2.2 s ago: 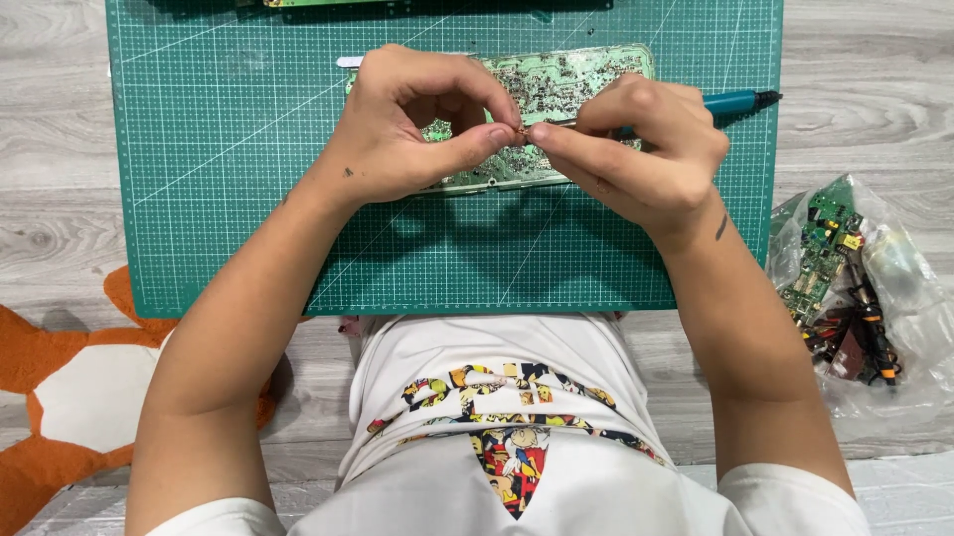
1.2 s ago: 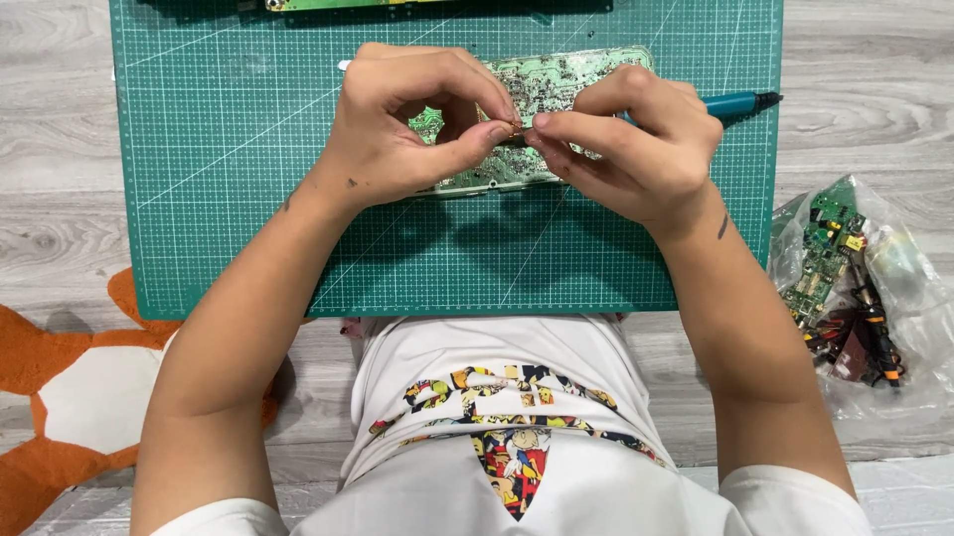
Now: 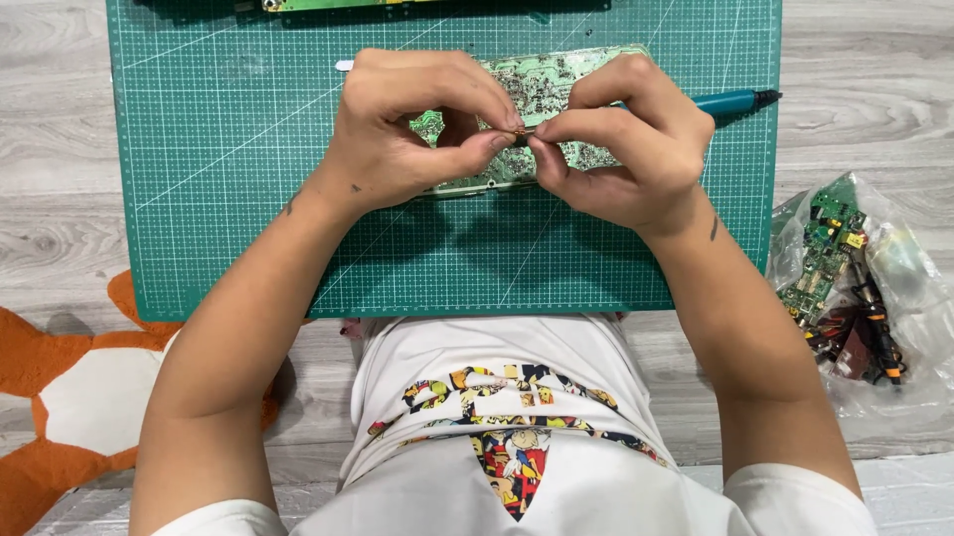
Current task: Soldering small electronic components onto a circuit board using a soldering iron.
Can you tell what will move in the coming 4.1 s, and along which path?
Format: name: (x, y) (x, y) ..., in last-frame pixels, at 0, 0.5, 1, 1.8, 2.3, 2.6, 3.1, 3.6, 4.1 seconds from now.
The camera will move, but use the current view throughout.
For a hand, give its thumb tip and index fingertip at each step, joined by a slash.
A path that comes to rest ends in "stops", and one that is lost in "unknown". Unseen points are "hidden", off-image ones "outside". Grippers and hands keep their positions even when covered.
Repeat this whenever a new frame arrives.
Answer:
right hand: (530, 128)/(544, 129) (528, 134)/(543, 137) (522, 131)/(535, 133) (516, 131)/(536, 129) (515, 134)/(532, 132) (515, 135)/(532, 132) (515, 137)/(531, 132) (520, 142)/(537, 127) (521, 147)/(526, 137)

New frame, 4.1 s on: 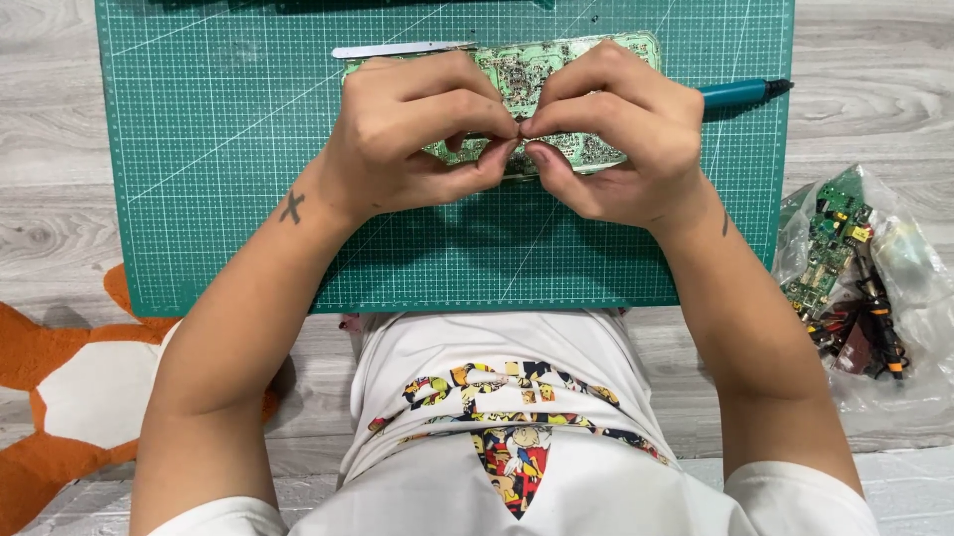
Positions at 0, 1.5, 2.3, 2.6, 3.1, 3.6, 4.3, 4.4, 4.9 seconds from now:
small copper wire coil component: (520, 136) (527, 136) (523, 117) (518, 107) (521, 127) (523, 128) (536, 118) (536, 118) (526, 107)
left hand: (510, 141)/(507, 135) (515, 142)/(506, 134) (520, 133)/(500, 117) (510, 124)/(495, 105) (505, 116)/(493, 91) (503, 126)/(484, 94) (515, 122)/(512, 113) (517, 119)/(513, 112) (513, 98)/(506, 95)
right hand: (526, 139)/(532, 128) (529, 138)/(543, 129) (511, 139)/(526, 107) (518, 133)/(525, 120) (530, 130)/(540, 123) (538, 137)/(539, 129) (548, 114)/(552, 110) (549, 111)/(555, 106) (537, 102)/(544, 97)

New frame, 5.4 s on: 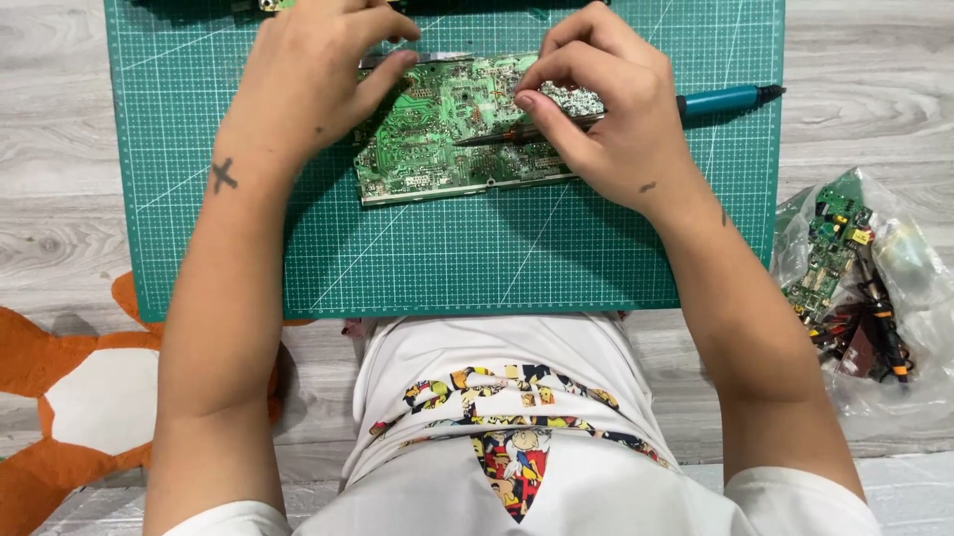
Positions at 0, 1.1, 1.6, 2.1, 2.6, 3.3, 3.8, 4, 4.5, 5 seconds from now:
small copper wire coil component: (516, 98) (519, 92) (520, 100) (520, 102) (519, 106) (529, 90) (531, 89) (530, 88) (531, 86) (523, 81)
silver metal tweezers: (416, 58) (484, 89) (479, 100) (479, 104) (480, 104) (486, 91) (489, 90) stops
left hand: (407, 54)/(402, 30) (466, 88)/(462, 78) (476, 104)/(479, 88) (475, 103)/(479, 92) (475, 101)/(475, 92) (476, 93)/(482, 79) (475, 92)/(483, 80) (474, 95)/(485, 81) (475, 94)/(487, 79) (472, 89)/(487, 73)
right hand: (521, 97)/(527, 88) (532, 98)/(526, 92) (534, 104)/(531, 91) (533, 102)/(532, 94) (539, 111)/(525, 101) (538, 95)/(539, 89) (549, 81)/(533, 88) stops

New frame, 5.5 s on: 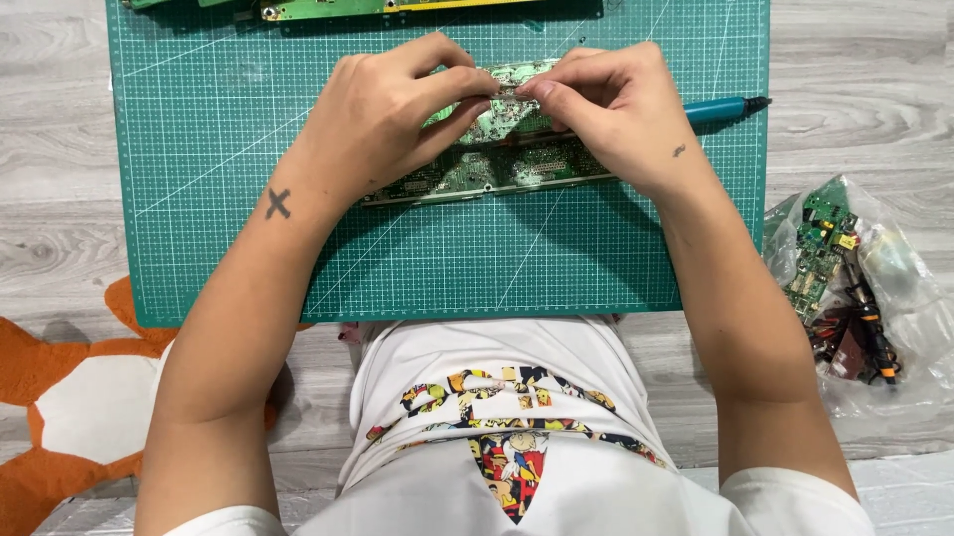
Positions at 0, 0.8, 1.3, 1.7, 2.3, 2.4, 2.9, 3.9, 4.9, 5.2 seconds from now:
small copper wire coil component: (517, 92) (505, 98) (503, 100) (502, 107) (501, 110) (501, 111) (506, 104) stops
silver metal tweezers: (487, 95) (470, 103) (464, 100) (473, 108) (465, 116) (464, 118) (461, 127) (453, 124) stops
left hand: (478, 98)/(487, 84) (482, 104)/(476, 92) (482, 97)/(480, 91) (480, 114)/(484, 102) (476, 129)/(474, 116) (476, 135)/(470, 124) (488, 119)/(477, 117) stops
right hand: (534, 94)/(522, 93) (531, 97)/(509, 98) (522, 109)/(508, 97) (520, 112)/(510, 103) (515, 115)/(511, 109) (514, 116)/(510, 109) (522, 108)/(513, 103) (526, 102)/(515, 95) (524, 107)/(516, 100) (519, 110)/(516, 99)

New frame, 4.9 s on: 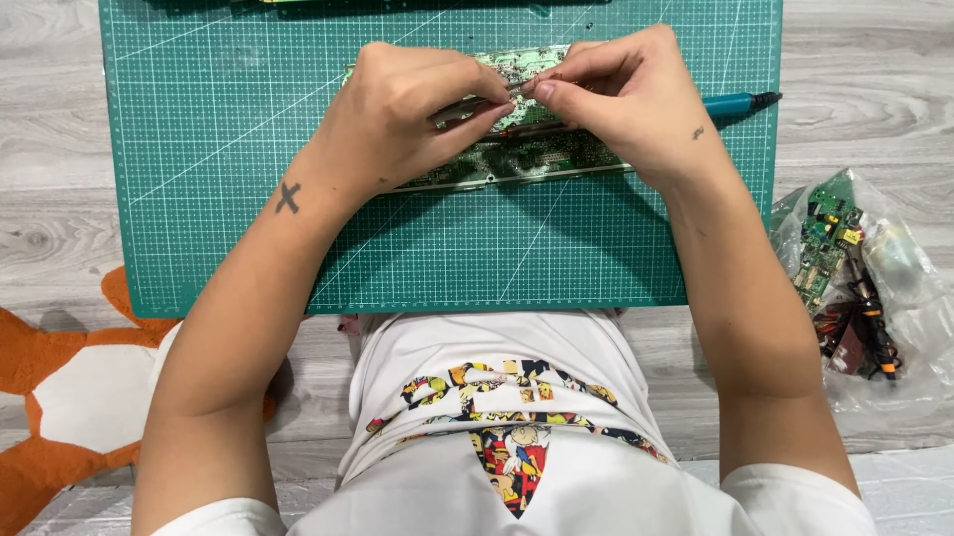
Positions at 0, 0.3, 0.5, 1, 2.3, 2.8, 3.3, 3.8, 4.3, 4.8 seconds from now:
small copper wire coil component: (526, 88) (526, 88) (527, 87) (531, 79) (528, 76) (533, 71) (538, 66) (534, 79) (533, 86) (529, 79)
silver metal tweezers: (464, 109) (465, 111) (472, 106) (496, 91) (524, 73) (513, 72) (508, 76) (504, 93) (509, 97) (512, 87)
left hand: (499, 108)/(492, 102) (498, 108)/(495, 102) (502, 108)/(497, 98) (513, 104)/(511, 93) (501, 82)/(503, 72) (500, 74)/(492, 65) (518, 84)/(503, 68) (479, 99)/(523, 74) (499, 90)/(503, 85) (500, 90)/(500, 78)
right hand: (539, 93)/(531, 85) (534, 95)/(531, 84) (534, 93)/(534, 81) (539, 85)/(536, 79) (535, 85)/(532, 76) (535, 78)/(536, 69) (544, 72)/(541, 66) (539, 85)/(537, 70) stops

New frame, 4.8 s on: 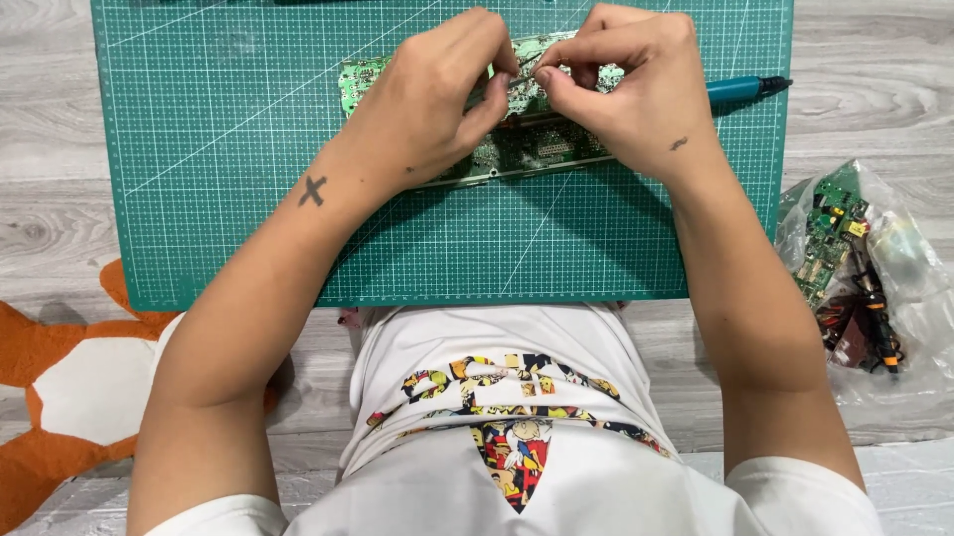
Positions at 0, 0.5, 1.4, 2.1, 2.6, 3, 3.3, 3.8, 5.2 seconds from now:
small copper wire coil component: (532, 70) (531, 70) (538, 65) (543, 69) (543, 73) (541, 72) (542, 73) (541, 79) (532, 111)
silver metal tweezers: (514, 79) (521, 71) (488, 94) (493, 100) (498, 99) (523, 84) hidden hidden (519, 118)
left hand: (503, 82)/(502, 69) (513, 65)/(507, 55) (527, 74)/(518, 63) (527, 91)/(522, 81) (525, 99)/(525, 76) (520, 80)/(524, 69) (516, 75)/(516, 72) (515, 82)/(511, 74) (504, 125)/(510, 110)
right hand: (540, 78)/(538, 63) (538, 78)/(535, 63) (547, 70)/(548, 56) (555, 74)/(552, 60) (553, 77)/(550, 65) (554, 80)/(550, 65) (553, 83)/(546, 66) (551, 90)/(548, 75) (543, 116)/(539, 105)

